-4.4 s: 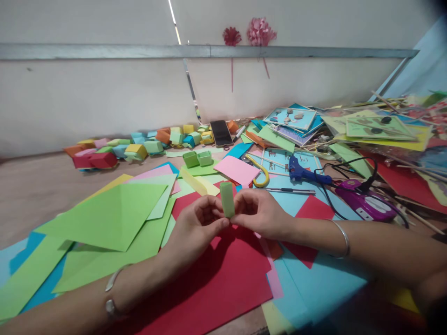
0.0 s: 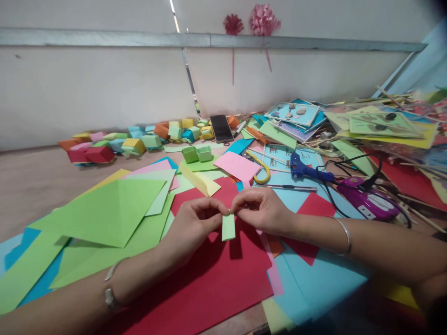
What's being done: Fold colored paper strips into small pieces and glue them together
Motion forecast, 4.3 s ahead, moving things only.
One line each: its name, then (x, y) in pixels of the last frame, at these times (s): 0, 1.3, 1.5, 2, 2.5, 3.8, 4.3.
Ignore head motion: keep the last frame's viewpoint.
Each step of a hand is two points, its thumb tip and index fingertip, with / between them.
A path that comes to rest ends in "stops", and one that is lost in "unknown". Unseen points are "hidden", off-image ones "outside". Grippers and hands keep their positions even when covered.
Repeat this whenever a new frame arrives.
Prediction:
light green paper strip: (228, 226) (230, 222) (228, 212) (229, 205) (230, 214) (231, 215) (230, 208)
left hand: (233, 217)/(228, 216) (233, 210)/(221, 210) (234, 210)/(223, 208) (236, 213)/(227, 209) (240, 218)/(227, 219) (236, 211)/(224, 210) (229, 211)/(226, 208)
right hand: (239, 211)/(232, 216) (235, 209)/(229, 218) (234, 207)/(237, 215) (231, 208)/(236, 204) (233, 219)/(235, 215) (239, 208)/(230, 209) (243, 206)/(236, 208)

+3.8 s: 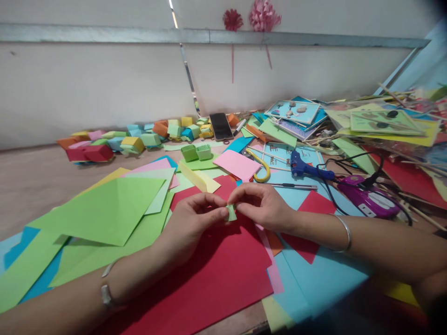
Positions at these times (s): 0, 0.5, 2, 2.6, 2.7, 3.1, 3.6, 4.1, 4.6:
light green paper strip: (231, 213) (230, 207) (230, 213) (232, 206) (233, 207) (228, 208) (231, 217) (231, 221) (236, 225)
left hand: (235, 210)/(224, 209) (229, 209)/(226, 207) (233, 206)/(223, 201) (233, 207)/(225, 202) (232, 206)/(224, 205) (228, 208)/(222, 205) (233, 214)/(217, 211) (234, 217)/(216, 215) (237, 215)/(216, 217)
right hand: (239, 207)/(230, 208) (242, 205)/(236, 207) (235, 202)/(234, 210) (237, 210)/(239, 213) (238, 211)/(240, 214) (226, 212)/(236, 218) (231, 214)/(243, 222) (235, 219)/(247, 229) (229, 219)/(245, 229)

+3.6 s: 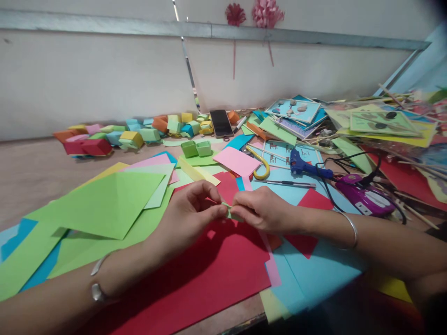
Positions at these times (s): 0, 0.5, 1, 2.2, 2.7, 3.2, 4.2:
light green paper strip: (231, 212) (232, 215) (237, 220) (232, 205) (232, 199) stops
left hand: (233, 208)/(218, 205) (235, 212)/(216, 210) (238, 210)/(216, 211) (234, 205)/(229, 204) (231, 204)/(234, 206) (236, 210)/(230, 206) (235, 208)/(229, 209)
right hand: (231, 209)/(243, 217) (236, 214)/(247, 224) (229, 214)/(245, 223) (235, 204)/(236, 209) (234, 202)/(236, 206) (232, 204)/(239, 208) (231, 211)/(241, 209)

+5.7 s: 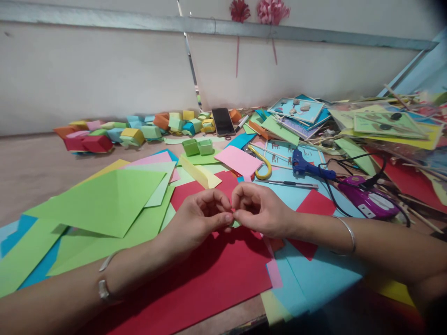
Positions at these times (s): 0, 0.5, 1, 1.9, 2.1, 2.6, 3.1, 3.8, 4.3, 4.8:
light green paper strip: (235, 222) (230, 206) (233, 205) (231, 220) (232, 230) (233, 215) (235, 216) (223, 199) stops
left hand: (244, 217)/(229, 213) (234, 202)/(220, 201) (243, 212)/(228, 207) (240, 223)/(221, 218) (232, 228)/(224, 233) (238, 228)/(233, 212) (225, 213)/(222, 216) (212, 194)/(207, 200) (220, 206)/(226, 206) (207, 186)/(214, 183)
right hand: (235, 218)/(236, 211) (234, 207)/(229, 213) (237, 205)/(240, 204) (233, 224)/(240, 216) (239, 233)/(245, 237) (232, 220)/(242, 225) (225, 228)/(227, 212) (242, 187)/(238, 181) (255, 154)/(249, 156) unknown

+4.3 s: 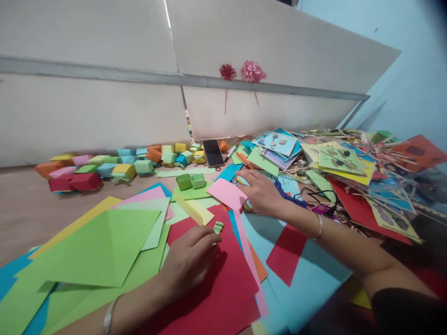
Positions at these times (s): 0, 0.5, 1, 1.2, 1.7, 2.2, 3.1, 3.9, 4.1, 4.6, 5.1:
blue paper strip: (229, 172) (234, 173) (243, 173) (223, 250) (239, 265) (228, 283) (221, 273) (222, 292) (222, 288) (220, 293) (223, 302)
left hand: (214, 245)/(220, 245) (203, 229)/(209, 225) (184, 212)/(187, 209) (189, 232)/(187, 222) (205, 295)/(214, 286) (198, 318)/(202, 315) (185, 314)/(193, 304) (202, 314)/(200, 324) (205, 307)/(199, 328) (209, 319)/(204, 287) (195, 315)/(201, 311)

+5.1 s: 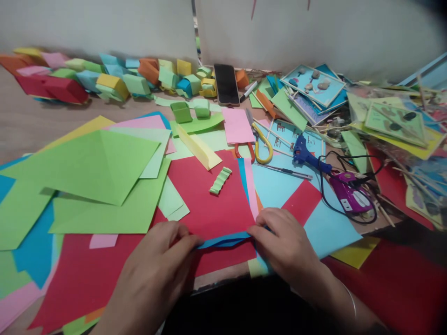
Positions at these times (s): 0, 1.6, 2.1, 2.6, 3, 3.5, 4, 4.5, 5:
blue paper strip: (223, 240) (211, 202) (211, 205) (214, 192) (218, 188) (217, 188) (224, 191) (224, 195) (225, 195)
left hand: (194, 245)/(201, 241) (173, 203)/(175, 213) (175, 200)/(175, 210) unknown
right hand: (259, 227)/(250, 234) (255, 185)/(251, 191) (253, 187)/(251, 193) (232, 198)/(230, 198) (233, 201)/(225, 195) (244, 190)/(236, 188) (244, 188)/(243, 189) (244, 185)/(248, 194) (248, 185)/(249, 195)

